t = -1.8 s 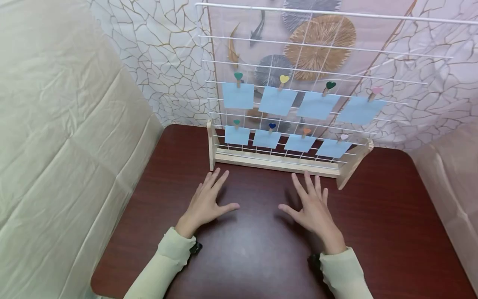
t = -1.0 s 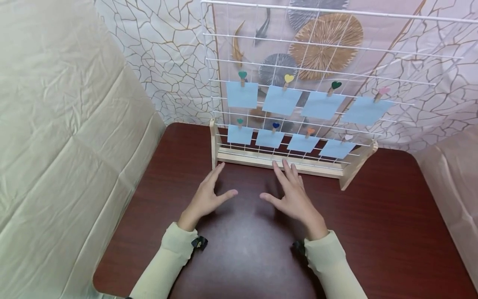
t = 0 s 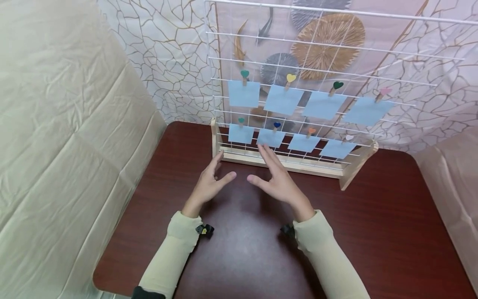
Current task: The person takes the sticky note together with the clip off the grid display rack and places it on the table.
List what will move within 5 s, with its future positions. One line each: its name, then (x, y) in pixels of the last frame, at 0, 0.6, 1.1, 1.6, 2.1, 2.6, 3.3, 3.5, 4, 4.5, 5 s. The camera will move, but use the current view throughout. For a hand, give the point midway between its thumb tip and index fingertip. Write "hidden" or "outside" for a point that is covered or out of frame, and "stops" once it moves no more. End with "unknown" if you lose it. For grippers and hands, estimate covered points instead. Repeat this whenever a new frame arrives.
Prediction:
left hand: (234, 160) (234, 153) (234, 149) (236, 146) (235, 142) (234, 136) stops
right hand: (257, 159) (256, 145) (256, 134) (252, 131) (248, 128) (245, 125) (244, 123) stops

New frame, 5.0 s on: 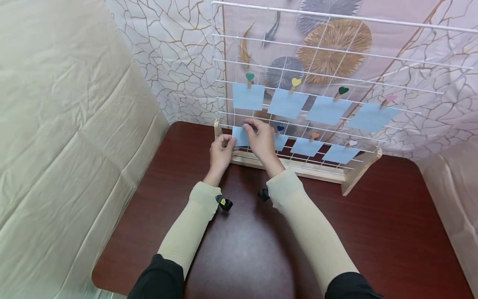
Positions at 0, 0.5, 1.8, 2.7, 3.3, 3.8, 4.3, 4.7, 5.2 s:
light blue sticky note: (241, 137) (241, 140) (238, 152) (236, 169) (237, 179) (233, 186) (226, 189) (222, 192) (218, 195)
teal heart wooden clip: (245, 125) (245, 125) (248, 131) (256, 145) (260, 165) (270, 178) (283, 189) (293, 197) (306, 202)
left hand: (240, 139) (239, 141) (234, 154) (232, 171) (232, 179) (228, 185) (222, 188) (217, 191) (213, 193)
right hand: (248, 122) (249, 122) (251, 128) (260, 140) (264, 159) (275, 172) (289, 183) (299, 190) (312, 196)

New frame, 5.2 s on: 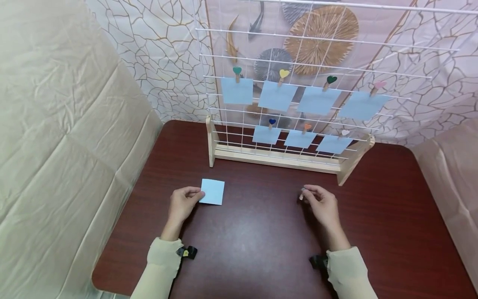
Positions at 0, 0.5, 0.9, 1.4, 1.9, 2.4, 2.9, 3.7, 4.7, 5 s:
light blue sticky note: (212, 192) (209, 192) (207, 193) (202, 193) (200, 194) (199, 195) (198, 195) (198, 195) stops
teal heart wooden clip: (302, 195) (316, 202) (321, 206) (322, 208) stops
left hand: (208, 191) (205, 192) (202, 193) (197, 193) (196, 195) (195, 196) (193, 193) stops
right hand: (308, 188) (321, 194) (324, 198) (325, 201) (326, 202) (327, 201) (327, 201) (328, 198) (328, 198) (329, 189)

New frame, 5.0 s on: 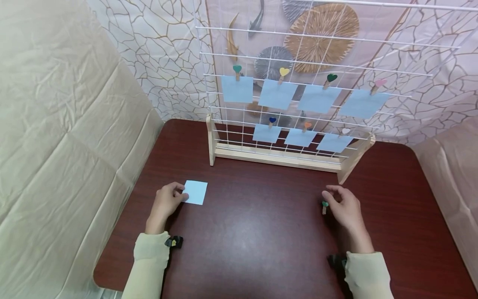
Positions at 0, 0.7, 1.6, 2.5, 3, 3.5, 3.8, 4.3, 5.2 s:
left hand: (192, 191) (213, 168) (251, 144) (260, 133) (262, 137) stops
right hand: (329, 188) (302, 155) (284, 125) (278, 121) stops

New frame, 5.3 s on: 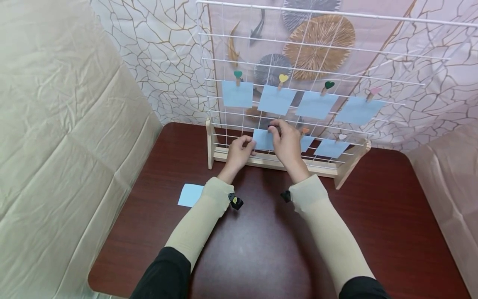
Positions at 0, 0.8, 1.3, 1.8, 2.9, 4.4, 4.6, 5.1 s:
light blue sticky note: (264, 140) (263, 143) (259, 146) (259, 151) (252, 169) (239, 185) (236, 187) (233, 192)
dark blue heart wooden clip: (270, 127) (273, 130) (273, 136) (276, 142) (286, 162) (296, 187) (298, 190) (300, 195)
left hand: (260, 142) (259, 145) (255, 148) (253, 154) (247, 170) (234, 182) (232, 183) (230, 186)
right hand: (274, 125) (278, 126) (279, 131) (282, 137) (292, 159) (302, 182) (304, 184) (306, 188)

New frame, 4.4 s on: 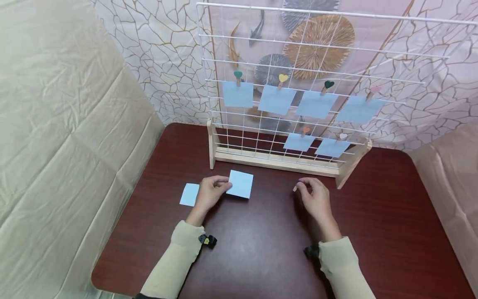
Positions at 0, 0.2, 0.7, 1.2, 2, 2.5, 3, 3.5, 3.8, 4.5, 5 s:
light blue sticky note: (240, 184) (237, 187) (234, 191) (230, 196) (226, 198) stops
dark blue heart wooden clip: (297, 187) (299, 189) (301, 195) (304, 199) (306, 204) (308, 206) (310, 209) stops
left hand: (236, 181) (233, 182) (231, 186) (225, 187) (221, 190) (218, 190) (217, 190) (217, 190) (218, 190) (228, 183) (242, 169)
right hand: (303, 181) (305, 184) (307, 188) (310, 194) (310, 199) (311, 201) (311, 201) (311, 201) (310, 200) (315, 182) (324, 155)

